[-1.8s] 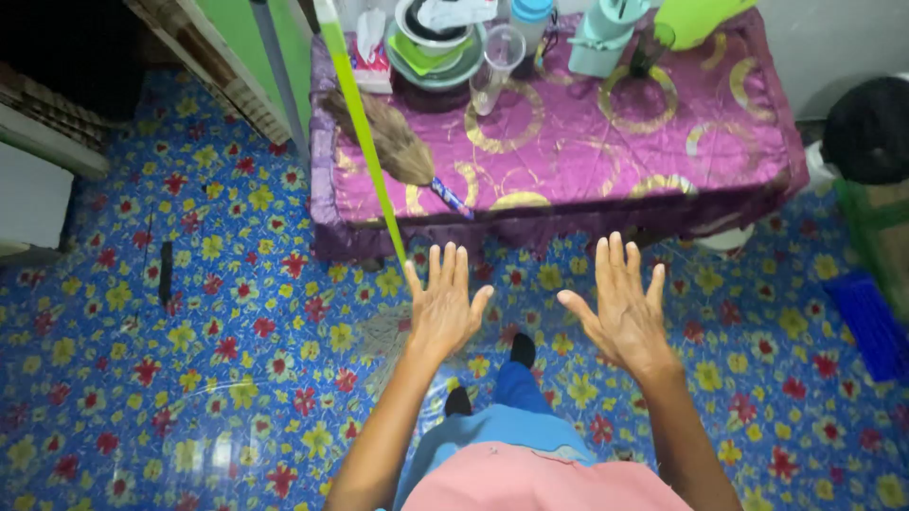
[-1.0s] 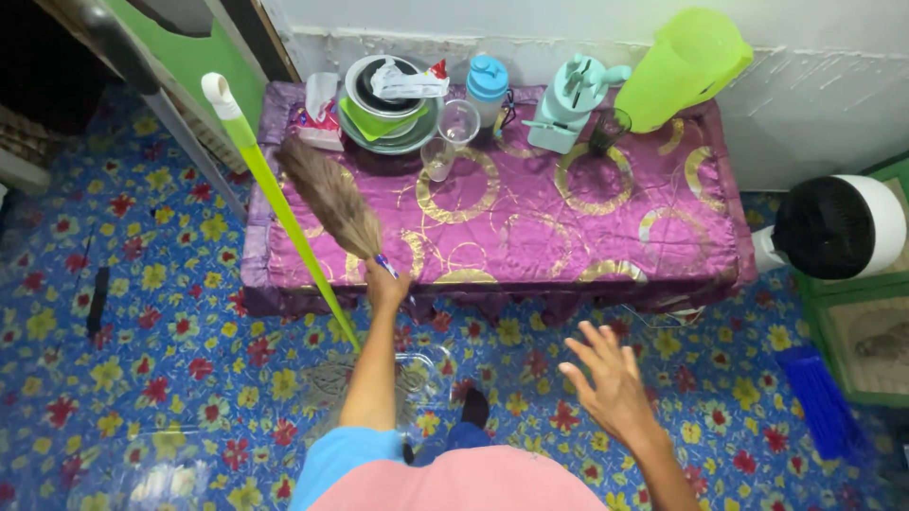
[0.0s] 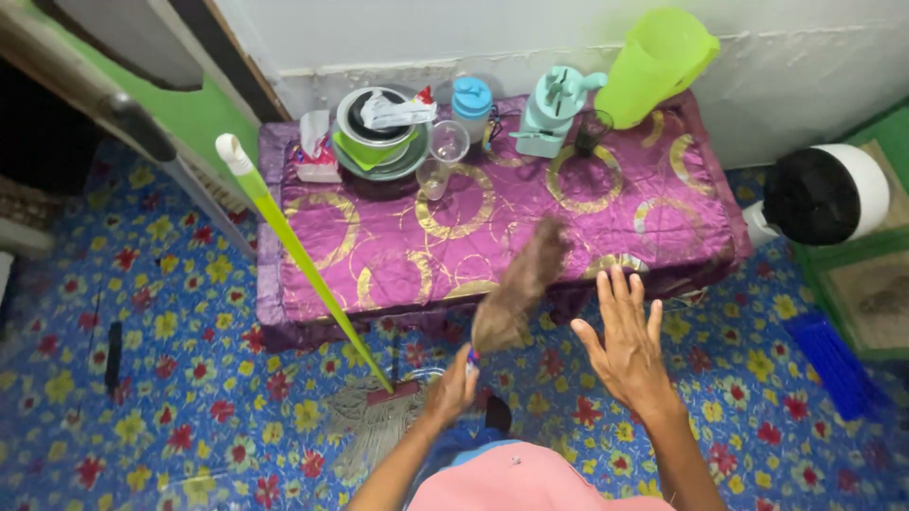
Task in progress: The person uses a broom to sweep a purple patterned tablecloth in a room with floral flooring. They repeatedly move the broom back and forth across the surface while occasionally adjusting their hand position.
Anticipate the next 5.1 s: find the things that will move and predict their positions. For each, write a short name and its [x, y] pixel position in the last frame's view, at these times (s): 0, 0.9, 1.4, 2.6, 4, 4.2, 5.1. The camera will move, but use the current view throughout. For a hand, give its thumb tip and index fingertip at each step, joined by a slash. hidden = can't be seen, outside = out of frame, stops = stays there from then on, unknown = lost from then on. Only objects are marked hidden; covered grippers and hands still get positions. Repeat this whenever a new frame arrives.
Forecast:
brown feather duster: [511, 295] [569, 256] [652, 219] [409, 291] [359, 268] [380, 261] [369, 281]
small clear glass: [433, 179] [433, 179] [433, 179] [433, 179] [433, 179] [436, 180] [488, 167]
left hand: [475, 373]/[469, 344] [534, 331]/[530, 299] [612, 289]/[612, 261] [429, 371]/[409, 356] [398, 349]/[376, 338] [418, 344]/[395, 333] [393, 367]/[369, 353]
right hand: [575, 326]/[601, 274] [608, 326]/[629, 274] [685, 315]/[705, 268] [559, 319]/[566, 266] [445, 202]/[437, 177] [441, 198]/[441, 193] [490, 174]/[489, 175]

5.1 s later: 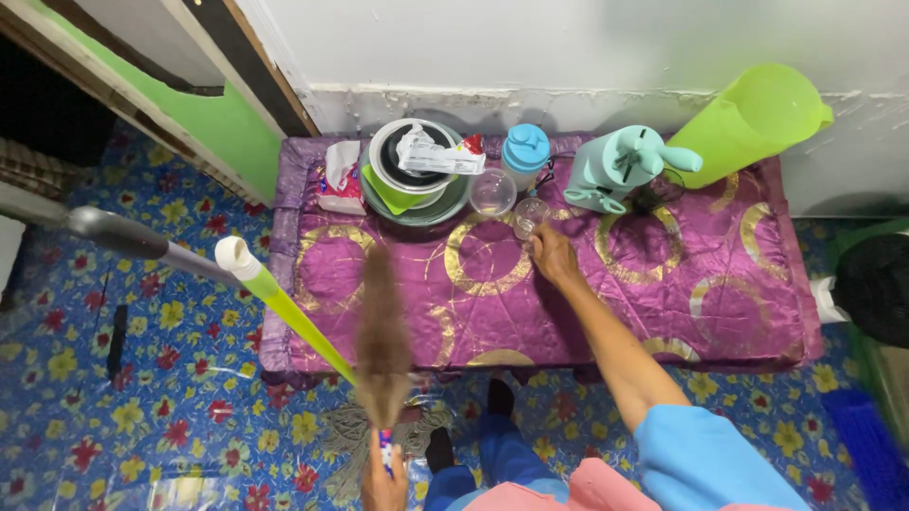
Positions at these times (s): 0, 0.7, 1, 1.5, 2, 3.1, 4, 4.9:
brown feather duster: [382, 352] [378, 349] [436, 363] [452, 362] [416, 349] [484, 381] [637, 313] [751, 255]
larger clear plastic cup: [491, 194] [487, 202] [480, 207] [485, 206] [487, 212] [496, 215] stops
left hand: [399, 447]/[375, 426] [407, 444]/[381, 421] [420, 462]/[405, 433] [434, 462]/[418, 429] [426, 449]/[404, 420] [460, 487]/[452, 450] [591, 395]/[589, 356] [717, 328]/[708, 299]
right hand: [534, 236]/[533, 235] [496, 218]/[491, 224] [482, 231]/[490, 211] [490, 225]/[494, 220] [494, 237]/[492, 222] [597, 449]/[614, 419] outside/[803, 500] outside

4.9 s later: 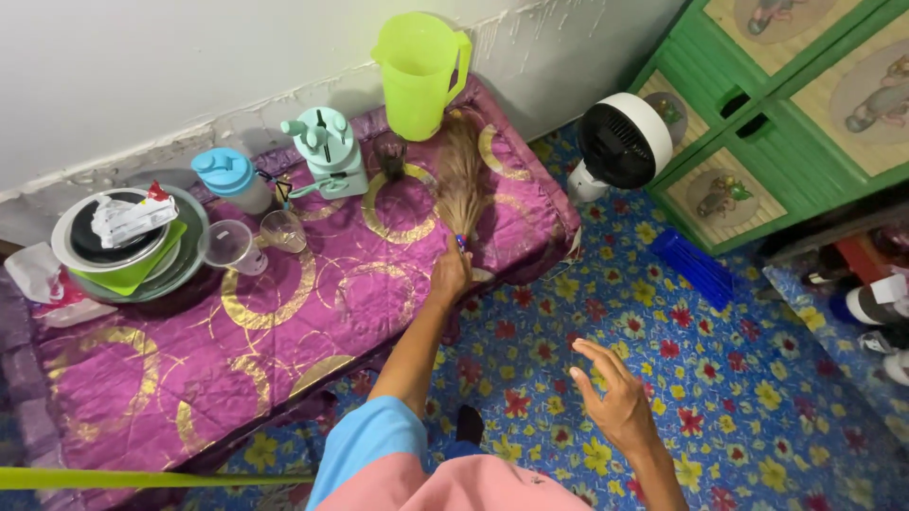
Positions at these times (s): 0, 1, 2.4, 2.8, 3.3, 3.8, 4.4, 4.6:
brown feather duster: [459, 182] [494, 298] [119, 461] [145, 451] [273, 378] [349, 303] [423, 285] [439, 243]
left hand: [467, 253]/[453, 233] [455, 375]/[452, 342] [210, 479]/[187, 486] [242, 485]/[217, 489] [289, 487]/[268, 460] [341, 400]/[328, 372] [392, 368]/[388, 336] [399, 327]/[395, 296]
right hand: [574, 373]/[575, 344] [524, 389]/[520, 359] [333, 502]/[315, 471] [311, 510]/[297, 481] [324, 497]/[312, 464] [381, 396]/[371, 372] [431, 306]/[425, 281] [448, 294]/[442, 271]

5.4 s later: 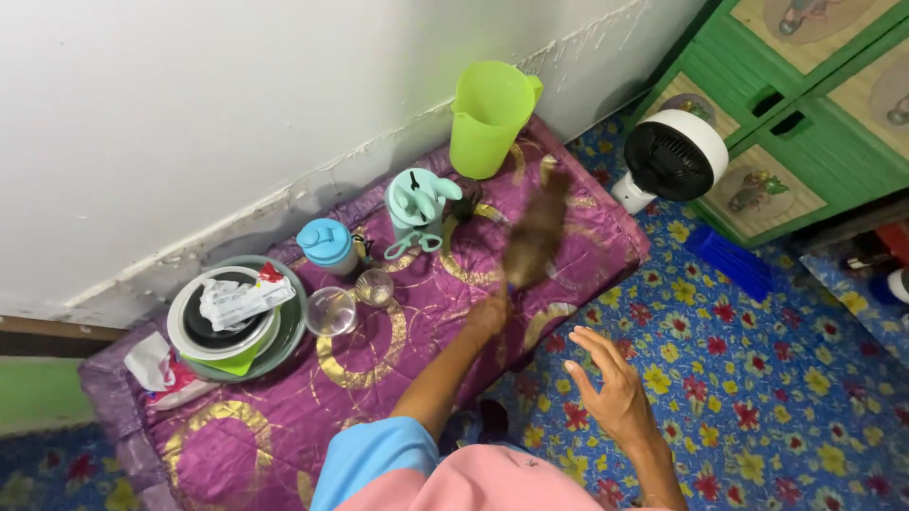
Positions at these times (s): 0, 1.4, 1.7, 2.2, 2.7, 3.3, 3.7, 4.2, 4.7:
brown feather duster: [534, 238] [462, 305] [515, 303] [521, 286] [558, 234] [545, 310] [439, 431] [333, 412] [246, 452]
left hand: [499, 308]/[504, 275] [449, 398]/[431, 358] [465, 392]/[468, 367] [455, 373]/[446, 341] [406, 364]/[396, 330] [380, 377]/[364, 344] [376, 416]/[352, 385] [327, 492]/[291, 461] [281, 504]/[245, 472]
right hand: [570, 365]/[571, 335] [454, 387]/[463, 386] [476, 386]/[474, 380] [537, 366]/[540, 358] [582, 303]/[589, 303] [573, 394]/[579, 392] [524, 456]/[514, 434] [434, 432]/[426, 416] [353, 444]/[342, 433]

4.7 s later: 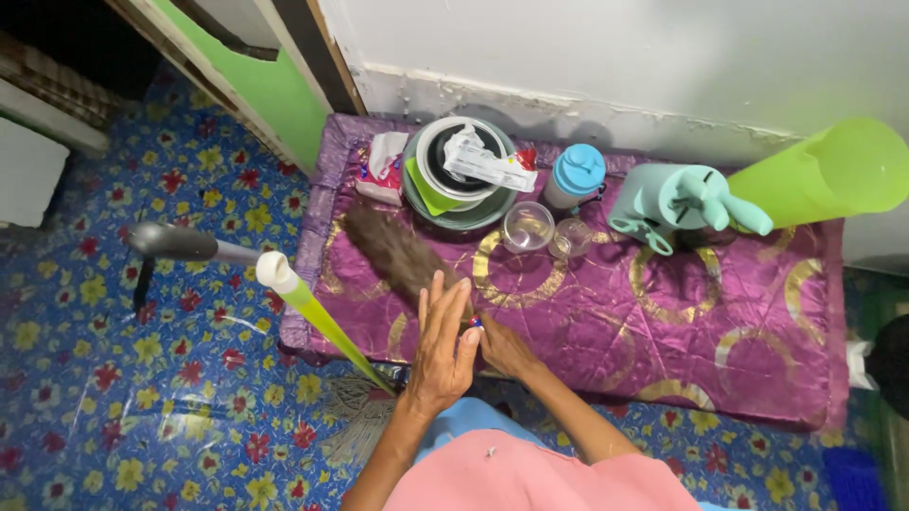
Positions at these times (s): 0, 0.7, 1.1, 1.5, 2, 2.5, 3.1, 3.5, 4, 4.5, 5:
brown feather duster: [406, 264] [507, 352] [634, 373] [711, 387] [823, 396] [869, 350] [771, 332] [795, 389] [770, 380] [721, 351] [614, 342]
left hand: [476, 330]/[468, 285] [522, 323]/[524, 280] [582, 353]/[589, 310] [643, 379]/[655, 338] [649, 369]/[666, 332] [621, 329]/[638, 296] [654, 321]/[675, 290] [674, 334]/[696, 303] [644, 347]/[664, 295] [646, 352]/[659, 294] [631, 366]/[637, 309]
right hand: [478, 330]/[473, 313] [558, 404]/[556, 386] [619, 466]/[617, 451] [679, 475]/[673, 472] [759, 454]/[754, 454] [807, 405]/[807, 407] [734, 408]/[736, 405] [740, 448]/[738, 445] [723, 450]/[721, 451] [698, 435]/[700, 429] [641, 442]/[641, 426]

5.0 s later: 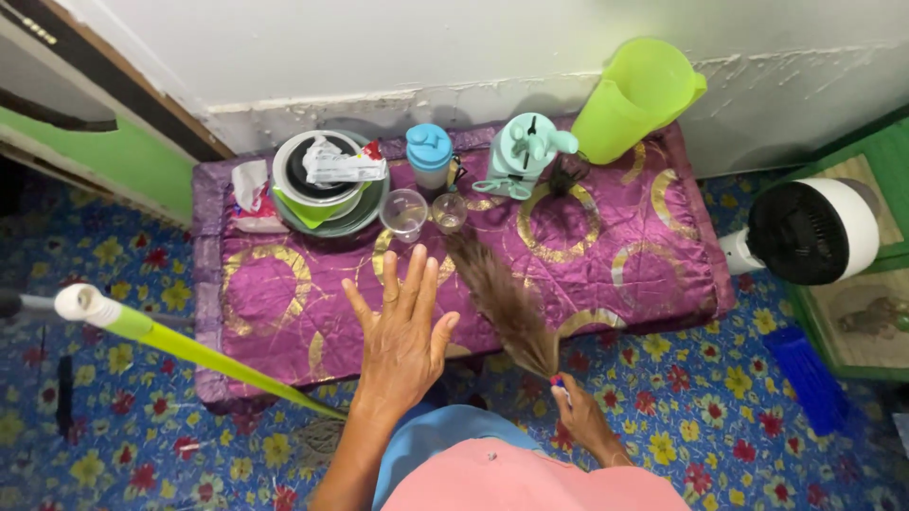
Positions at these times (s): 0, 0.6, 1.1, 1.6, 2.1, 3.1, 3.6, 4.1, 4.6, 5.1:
brown feather duster: [508, 305] [424, 356] [291, 313] [258, 299] [295, 335] [516, 296] [592, 259] [616, 248] [641, 288] [513, 326]
left hand: [456, 315]/[434, 261] [401, 346]/[369, 298] [352, 343]/[325, 297] [331, 334]/[301, 288] [347, 327]/[323, 280] [462, 357]/[455, 305] [466, 334]/[463, 284] [458, 318]/[455, 270] [460, 327]/[453, 279] [441, 363]/[429, 315]
right hand: [554, 388]/[555, 374] [469, 381]/[464, 368] [403, 343]/[401, 339] [353, 322]/[350, 298] [414, 362]/[406, 344] [562, 371]/[564, 358] [620, 340]/[618, 341] [635, 316]/[635, 317] [638, 363]/[634, 374] [553, 407]/[553, 395]

